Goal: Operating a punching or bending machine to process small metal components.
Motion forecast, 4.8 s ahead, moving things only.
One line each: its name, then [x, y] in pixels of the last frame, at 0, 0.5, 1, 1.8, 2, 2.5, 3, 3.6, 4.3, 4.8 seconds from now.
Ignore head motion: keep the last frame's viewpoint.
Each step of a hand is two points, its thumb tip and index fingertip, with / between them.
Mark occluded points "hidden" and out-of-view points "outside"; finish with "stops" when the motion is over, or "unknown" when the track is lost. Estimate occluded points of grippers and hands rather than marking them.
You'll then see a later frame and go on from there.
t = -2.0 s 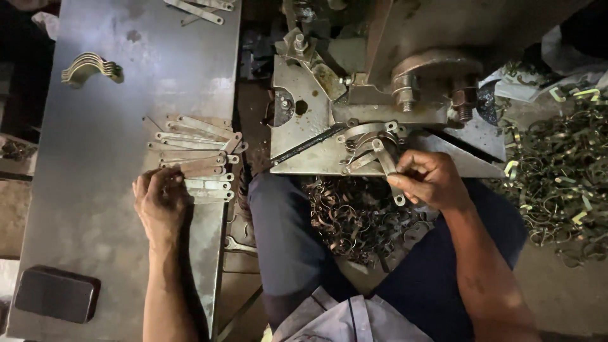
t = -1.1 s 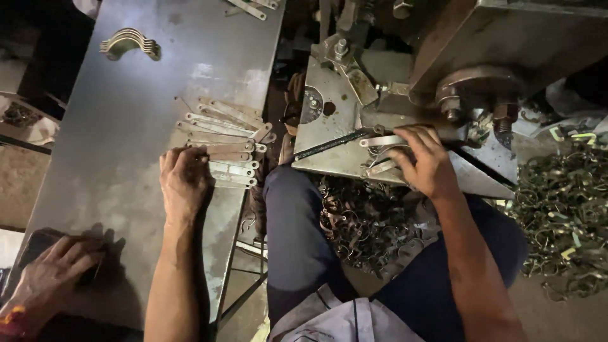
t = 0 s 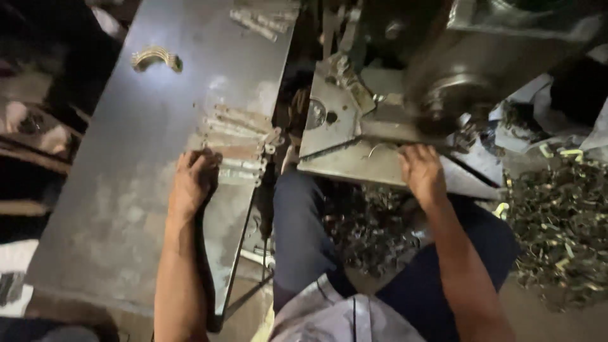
bunch of curved metal clamps: [385, 149] [382, 168] [370, 190] hidden hidden hidden hidden hidden hidden hidden
metal strip with end holes: hidden hidden [243, 162] [376, 195] [373, 165] hidden hidden hidden hidden hidden
left hand: [214, 167]/[216, 158] [215, 169]/[217, 159] [221, 167]/[222, 159] [362, 175]/[365, 163] [365, 153]/[368, 142] unknown
right hand: [400, 158]/[404, 150] [398, 174]/[402, 168] [385, 204]/[394, 200] [405, 160]/[406, 151] [405, 179]/[398, 172] [405, 186]/[385, 166] [388, 165]/[396, 159] [431, 170]/[443, 158] [487, 186]/[487, 187] [451, 193]/[454, 194]

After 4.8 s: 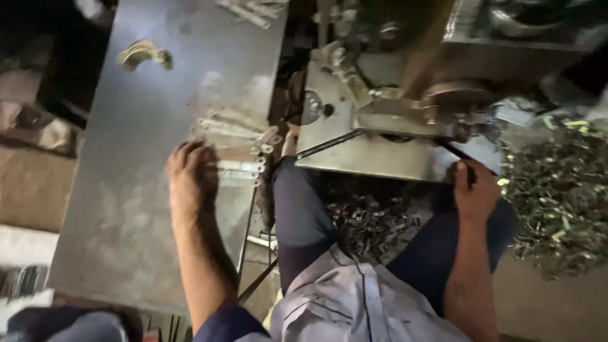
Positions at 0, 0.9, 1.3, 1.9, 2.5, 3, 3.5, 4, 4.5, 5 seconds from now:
metal strip with end holes: hidden [230, 136] [314, 168] [434, 102] hidden hidden hidden [394, 122] [380, 161] [380, 161]
rusty metal strip with end holes: hidden hidden hidden hidden hidden hidden [226, 145] [370, 125] hidden hidden
left hand: [212, 158]/[209, 150] [202, 149]/[201, 144] [288, 142]/[292, 128] [382, 96]/[389, 87] [333, 137]/[342, 115] [213, 157]/[207, 143] [201, 162]/[208, 143] [353, 114]/[359, 93] [384, 118]/[391, 101] [296, 151]/[299, 130]
right hand: [464, 163]/[468, 163] [460, 156]/[465, 156] [414, 145]/[421, 133] [453, 119]/[452, 118] [487, 141]/[495, 130] [457, 171]/[461, 170] [441, 159]/[442, 152] [411, 132]/[395, 124] [456, 120]/[458, 124] [480, 158]/[482, 154]

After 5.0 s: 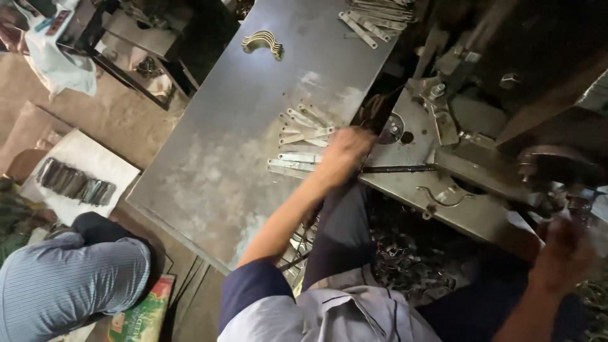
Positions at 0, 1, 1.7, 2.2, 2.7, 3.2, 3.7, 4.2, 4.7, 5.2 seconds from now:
metal strip with end holes: hidden [396, 150] hidden hidden hidden hidden [460, 184] stops
metal strip with end holes: hidden hidden hidden hidden [310, 121] [349, 138] [501, 158] hidden hidden hidden
metal strip with end holes: hidden hidden hidden hidden hidden [306, 115] [306, 115] [306, 115] [311, 115] [352, 137]
left hand: [365, 155]/[375, 136] [395, 141]/[411, 125] [461, 147]/[477, 130] [334, 143]/[338, 123] [300, 126]/[302, 117] [351, 128]/[367, 114] [470, 134]/[478, 123] [443, 139]/[461, 124] [292, 133]/[293, 123] [359, 133]/[373, 120]
right hand: [553, 229]/[557, 226] [474, 175]/[497, 160] [539, 181]/[553, 180] [537, 231]/[540, 231] [527, 217]/[532, 214] [476, 176]/[498, 168] [535, 181]/[529, 172] [551, 182]/[577, 176] [523, 224]/[529, 228] [478, 193]/[491, 181]

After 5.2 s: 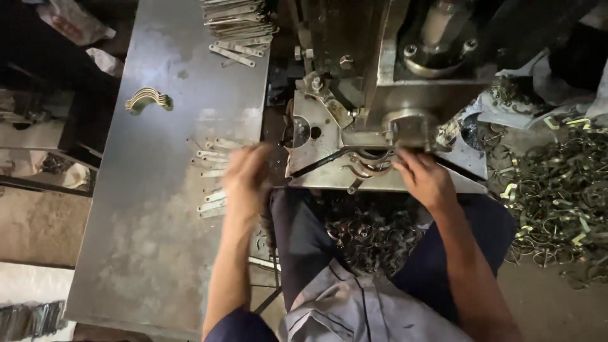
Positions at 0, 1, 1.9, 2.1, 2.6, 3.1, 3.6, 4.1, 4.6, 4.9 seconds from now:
metal strip with end holes: [266, 161] hidden hidden hidden [374, 143] [375, 148] [377, 154] [377, 154] [377, 154] hidden
metal strip with end holes: hidden hidden [230, 168] [237, 155] [379, 129] hidden hidden hidden hidden [381, 141]
metal strip with end holes: hidden hidden hidden hidden hidden hidden hidden [232, 179] [244, 168] [353, 152]
left hand: [263, 160]/[268, 145] [363, 132]/[369, 114] [219, 174]/[218, 160] [219, 163]/[225, 149] [355, 118]/[353, 105] [365, 127]/[367, 114] [223, 192]/[214, 175] [209, 184]/[210, 170] [224, 173]/[234, 155] [327, 140]/[337, 122]
right hand: [395, 165]/[401, 151] [440, 124]/[460, 110] [444, 178]/[446, 173] [422, 174]/[424, 163] [412, 147]/[401, 140] [452, 122]/[468, 116] [447, 180]/[451, 176] [435, 173]/[436, 169] [405, 151]/[415, 131] [396, 151]/[397, 146]

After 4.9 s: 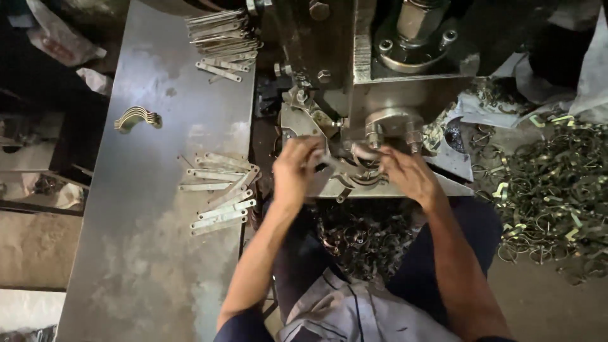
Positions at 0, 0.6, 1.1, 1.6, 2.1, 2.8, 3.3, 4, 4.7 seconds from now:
metal strip with end holes: hidden hidden hidden [229, 209] [231, 206] [378, 138] hidden hidden [367, 146]
metal strip with end holes: hidden hidden hidden hidden hidden [230, 207] [230, 207] [229, 208] [346, 159]
left hand: [313, 156]/[320, 139] [348, 143]/[351, 129] [348, 146]/[354, 128] [211, 229]/[205, 216] [217, 219]/[215, 209] [347, 130]/[348, 120] [354, 145]/[360, 126] [211, 211]/[206, 204] [327, 146]/[323, 130]
right hand: [382, 161]/[383, 156] [435, 138]/[432, 136] [457, 115]/[455, 105] [457, 199]/[463, 195] [425, 191]/[429, 187] [413, 148]/[407, 154] [444, 128]/[459, 117] [432, 183]/[434, 180] [377, 156]/[383, 147]

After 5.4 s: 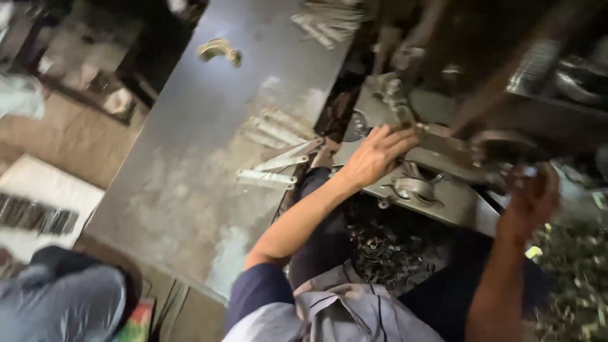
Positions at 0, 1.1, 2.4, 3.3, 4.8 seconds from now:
metal strip with end holes: [267, 176] [429, 150] hidden hidden hidden
metal strip with end holes: hidden [264, 171] [269, 181] [430, 151] hidden
metal strip with end holes: [265, 183] [265, 183] [265, 183] [265, 183] [305, 139]
left hand: [396, 155]/[411, 134] [407, 137]/[413, 117] [253, 177]/[251, 169] [417, 134]/[420, 114] [274, 155]/[282, 138]
right hand: [516, 175]/[528, 173] [448, 171]/[453, 166] [481, 213]/[485, 211] [454, 171]/[457, 167] [477, 213]/[482, 209]

